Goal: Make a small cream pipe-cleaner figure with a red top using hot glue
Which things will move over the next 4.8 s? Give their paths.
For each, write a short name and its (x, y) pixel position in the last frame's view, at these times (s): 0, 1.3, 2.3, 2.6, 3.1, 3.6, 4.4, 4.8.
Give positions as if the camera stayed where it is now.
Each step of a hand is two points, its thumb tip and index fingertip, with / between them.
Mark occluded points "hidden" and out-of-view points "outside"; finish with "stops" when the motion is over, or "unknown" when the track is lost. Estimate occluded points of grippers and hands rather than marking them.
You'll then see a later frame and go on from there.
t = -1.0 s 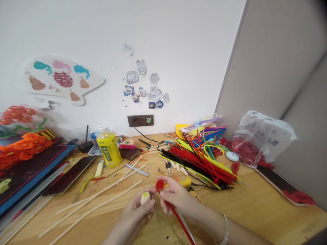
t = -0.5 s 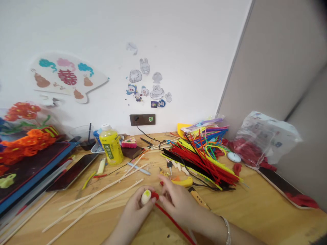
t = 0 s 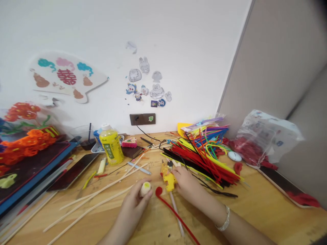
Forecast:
red pipe cleaner with spiral end: (159, 193) (159, 193) (159, 193) (159, 193) (159, 193) (159, 193) (159, 193) (153, 214)
yellow hot glue gun: (169, 179) (174, 174) (173, 176) (172, 176) (172, 174) (172, 175) (168, 185) (167, 186)
right hand: (176, 181)/(169, 175) (174, 177)/(177, 183) (174, 178)/(180, 190) (175, 177)/(182, 187) (175, 177)/(180, 184) (175, 177)/(175, 180) (181, 186)/(172, 175) (162, 209)/(157, 211)

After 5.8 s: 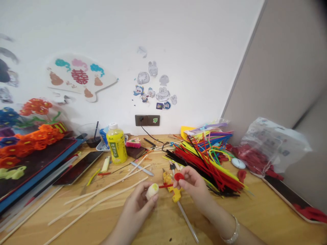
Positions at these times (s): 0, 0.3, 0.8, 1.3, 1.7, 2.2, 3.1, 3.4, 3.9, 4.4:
cream pipe-cleaner coil body: (152, 191) (153, 193) (159, 203) (157, 201) (156, 201) (157, 203) (153, 193) (157, 198) (157, 203) (162, 208)
red pipe cleaner with spiral end: (179, 178) (187, 169) (168, 193) (163, 195) (163, 196) (165, 197) (160, 188) (163, 192) (160, 194) (161, 196)
left hand: (160, 194)/(156, 189) (161, 196)/(158, 191) (165, 208)/(166, 201) (166, 205)/(165, 198) (164, 205)/(164, 200) (165, 208)/(165, 202) (161, 195)/(162, 193) (165, 200)/(165, 193) (164, 196)/(163, 206) (166, 196)/(168, 205)
right hand: (179, 181)/(181, 178) (186, 171)/(186, 170) (172, 198)/(163, 191) (171, 206)/(159, 190) (169, 208)/(159, 187) (167, 214)/(164, 179) (199, 165)/(196, 165) (168, 201)/(158, 184) (161, 214)/(154, 188) (157, 222)/(152, 195)

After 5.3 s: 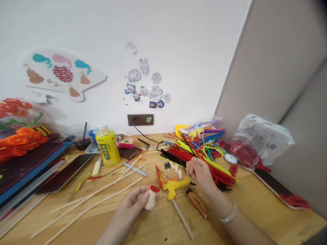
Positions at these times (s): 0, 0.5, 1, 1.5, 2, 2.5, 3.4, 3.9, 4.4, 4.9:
cream pipe-cleaner coil body: (151, 200) (155, 204) (157, 208) (154, 210) (155, 209) (155, 208) (156, 211) (157, 217) (157, 219) (157, 221)
red pipe cleaner with spiral end: (155, 189) (159, 197) (162, 203) (160, 207) (158, 194) (158, 195) (162, 201) (164, 208) (164, 209) (164, 211)
left hand: (154, 190)/(155, 194) (156, 202)/(157, 196) (157, 209)/(161, 192) (154, 210)/(160, 199) (156, 202)/(159, 200) (158, 203)/(158, 206) (159, 210)/(160, 209) (157, 217)/(160, 211) (158, 219)/(162, 214) (156, 221)/(162, 217)
right hand: (190, 158)/(189, 170) (161, 208)/(155, 191) (167, 192)/(156, 182) (176, 188)/(166, 187) (163, 206)/(156, 198) (163, 204)/(155, 198) (165, 207)/(158, 195) (167, 218)/(157, 205) (167, 220)/(156, 208) (167, 221)/(157, 209)

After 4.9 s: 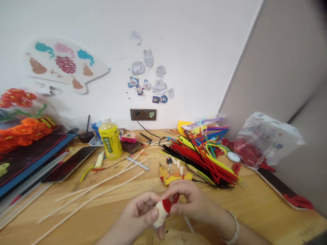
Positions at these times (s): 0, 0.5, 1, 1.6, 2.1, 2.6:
right hand: (170, 215)/(160, 203) (169, 217)/(159, 205) (172, 222)/(158, 205) (168, 223)/(164, 202) (169, 220)/(166, 213) (168, 220)/(157, 202)

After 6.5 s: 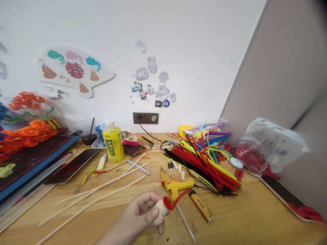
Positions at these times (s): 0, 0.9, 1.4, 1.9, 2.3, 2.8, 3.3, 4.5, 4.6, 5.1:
cream pipe-cleaner coil body: (160, 212) (158, 211) (156, 207) (157, 208) (157, 207) (160, 208) (161, 214) (163, 217) (163, 216) (162, 220)
red pipe cleaner with spiral end: (168, 203) (166, 202) (164, 198) (164, 199) (164, 198) (169, 201) (183, 192) (184, 193) (174, 214) (183, 194)
left hand: (160, 211)/(163, 208) (159, 210)/(162, 206) (156, 206)/(160, 203) (158, 207)/(161, 203) (158, 207)/(160, 203) (167, 207)/(164, 209) (169, 216)/(166, 218) (171, 220)/(169, 221) stops

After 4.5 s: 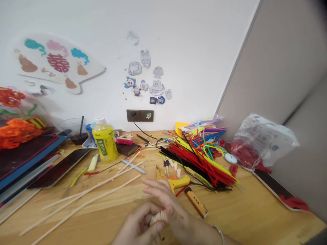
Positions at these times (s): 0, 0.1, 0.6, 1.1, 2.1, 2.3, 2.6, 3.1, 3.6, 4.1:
cream pipe-cleaner coil body: (159, 218) (159, 217) (157, 220) (159, 218) (152, 219) stops
red pipe cleaner with spiral end: (180, 193) (170, 214) (179, 193) (170, 219) (180, 193) stops
right hand: (170, 207)/(144, 191) (174, 201)/(147, 189) (168, 209)/(139, 206) (169, 202)/(147, 198) (160, 213)/(140, 202) (158, 214)/(140, 202) (157, 214)/(140, 202) (157, 214)/(140, 203) (158, 214)/(140, 204) (162, 208)/(141, 204)

